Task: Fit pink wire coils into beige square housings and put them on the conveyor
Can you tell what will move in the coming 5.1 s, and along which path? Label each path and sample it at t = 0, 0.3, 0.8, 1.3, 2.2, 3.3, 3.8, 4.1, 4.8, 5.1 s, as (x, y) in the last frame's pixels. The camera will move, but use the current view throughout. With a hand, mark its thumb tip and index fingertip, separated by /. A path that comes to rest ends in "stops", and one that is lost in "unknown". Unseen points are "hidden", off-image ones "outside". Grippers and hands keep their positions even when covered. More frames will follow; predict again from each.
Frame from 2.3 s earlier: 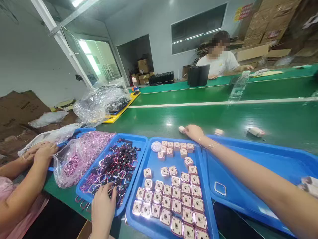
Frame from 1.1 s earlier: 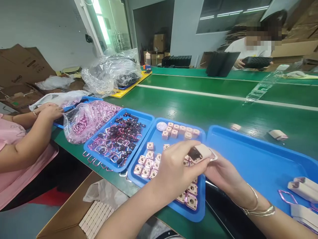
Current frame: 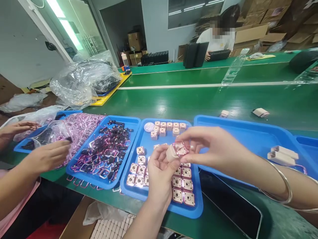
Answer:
beige square housing: (176, 151) (179, 156) (181, 158) (184, 165) (182, 173) (193, 122) stops
beige square housing: hidden hidden hidden hidden hidden hidden (165, 147) (169, 155) (166, 154) (170, 160)
small black wired insert: hidden hidden hidden hidden hidden hidden hidden hidden (140, 158) (156, 171)
left hand: (182, 159)/(170, 147) (186, 165)/(172, 148) (187, 170)/(174, 152) (192, 173)/(174, 155) (188, 174)/(176, 160) (107, 173)/(105, 167) (106, 157)/(102, 155) (103, 154)/(102, 150) (132, 163)/(130, 157) (159, 175)/(158, 168)
right hand: (179, 157)/(177, 148) (179, 168)/(182, 153) (176, 169)/(187, 161) (184, 176)/(186, 159) (190, 169)/(186, 172) (162, 140)/(159, 135) (165, 146)/(164, 145) (173, 151)/(171, 147) (169, 154)/(170, 148) (171, 160)/(173, 152)

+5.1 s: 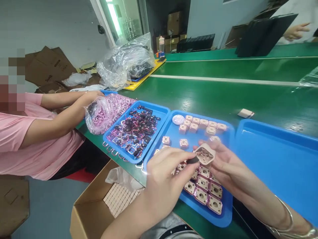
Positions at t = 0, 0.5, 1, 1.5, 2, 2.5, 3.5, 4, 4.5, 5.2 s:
beige square housing: (204, 155) (201, 156) (198, 158) (195, 173) (199, 185) (201, 203) (241, 197) (251, 132) (249, 132) (247, 131)
small black wired insert: (193, 160) (189, 162) (199, 172) (206, 190) (198, 181) (202, 182) (201, 180) hidden hidden hidden
left hand: (196, 165)/(196, 158) (194, 164)/(196, 159) (201, 172)/(203, 167) (208, 191)/(208, 185) (204, 190)/(203, 180) (201, 189)/(205, 181) (193, 180)/(199, 184) (173, 165)/(171, 156) (126, 158)/(125, 153) (137, 129)/(136, 127)
right hand: (208, 154)/(209, 147) (209, 156)/(211, 147) (207, 158)/(209, 145) (207, 168)/(211, 154) (210, 179)/(214, 163) (210, 182)/(210, 167) (217, 187)/(218, 173) (220, 135)/(228, 129) (220, 94)/(217, 92) (198, 128)/(193, 123)

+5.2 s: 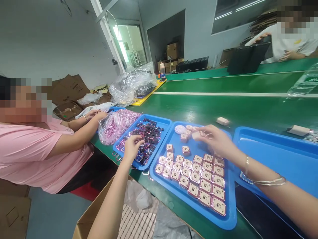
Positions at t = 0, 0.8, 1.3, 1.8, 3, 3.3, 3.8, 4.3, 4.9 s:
beige square housing: (197, 135) (200, 155) (203, 157) (203, 158) (207, 160) (210, 161) (204, 162) (205, 165) (199, 157)
small black wired insert: hidden (190, 168) (188, 165) (189, 165) (195, 165) (197, 165) (195, 165) (199, 164) (194, 158)
left hand: (144, 138)/(143, 137) (196, 172)/(195, 165) (193, 170)/(193, 164) (194, 170)/(194, 164) (200, 169)/(200, 161) (200, 171)/(205, 164) (194, 171)/(197, 166) (192, 169)/(201, 170) (186, 162)/(194, 161)
right hand: (197, 135)/(193, 131) (204, 156)/(195, 144) (203, 156)/(196, 145) (202, 158)/(196, 146) (201, 163)/(197, 151) (202, 156)/(197, 159) (202, 167)/(199, 155) (206, 169)/(202, 156) (204, 163)/(197, 149)

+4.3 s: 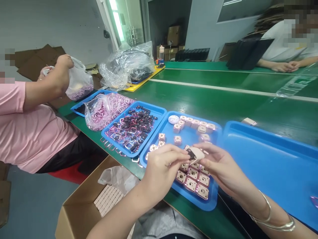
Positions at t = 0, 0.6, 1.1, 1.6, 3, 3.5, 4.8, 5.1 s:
beige square housing: (196, 155) (211, 139) (215, 138) (220, 137) hidden (259, 105) stops
beige square housing: hidden hidden hidden hidden hidden (176, 128) (209, 139) (210, 140)
small black wired insert: (191, 154) (187, 147) (191, 144) (196, 141) hidden hidden hidden hidden
left hand: (184, 158)/(193, 159) (179, 151)/(187, 151) unknown
right hand: (198, 159)/(194, 146) (198, 153)/(191, 138) unknown

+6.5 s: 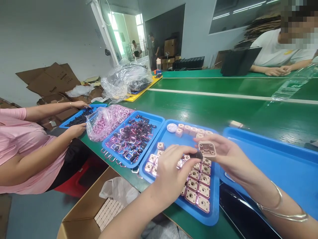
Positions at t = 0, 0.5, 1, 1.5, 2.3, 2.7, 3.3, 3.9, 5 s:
beige square housing: (207, 149) (209, 150) (207, 151) (205, 150) hidden hidden (227, 136) (224, 142) (220, 139)
small black wired insert: (197, 155) (193, 153) (194, 155) (197, 157) hidden hidden hidden hidden (221, 142)
right hand: (201, 152)/(199, 141) (205, 152)/(203, 140) (203, 154)/(202, 141) (204, 155)/(202, 141) (192, 151)/(187, 140) unknown

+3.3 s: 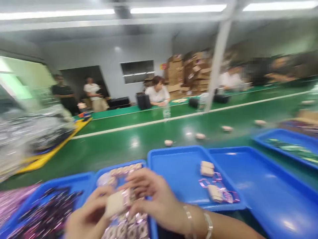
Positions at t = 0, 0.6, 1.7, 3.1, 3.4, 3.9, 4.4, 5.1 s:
beige square housing: (118, 202) (122, 207) (122, 202) hidden hidden hidden (141, 171) (138, 180)
small black wired insert: hidden hidden (124, 205) hidden hidden hidden (139, 175) (137, 185)
right hand: (117, 229)/(118, 186) (134, 191)/(134, 205) (127, 192)/(127, 197) unknown

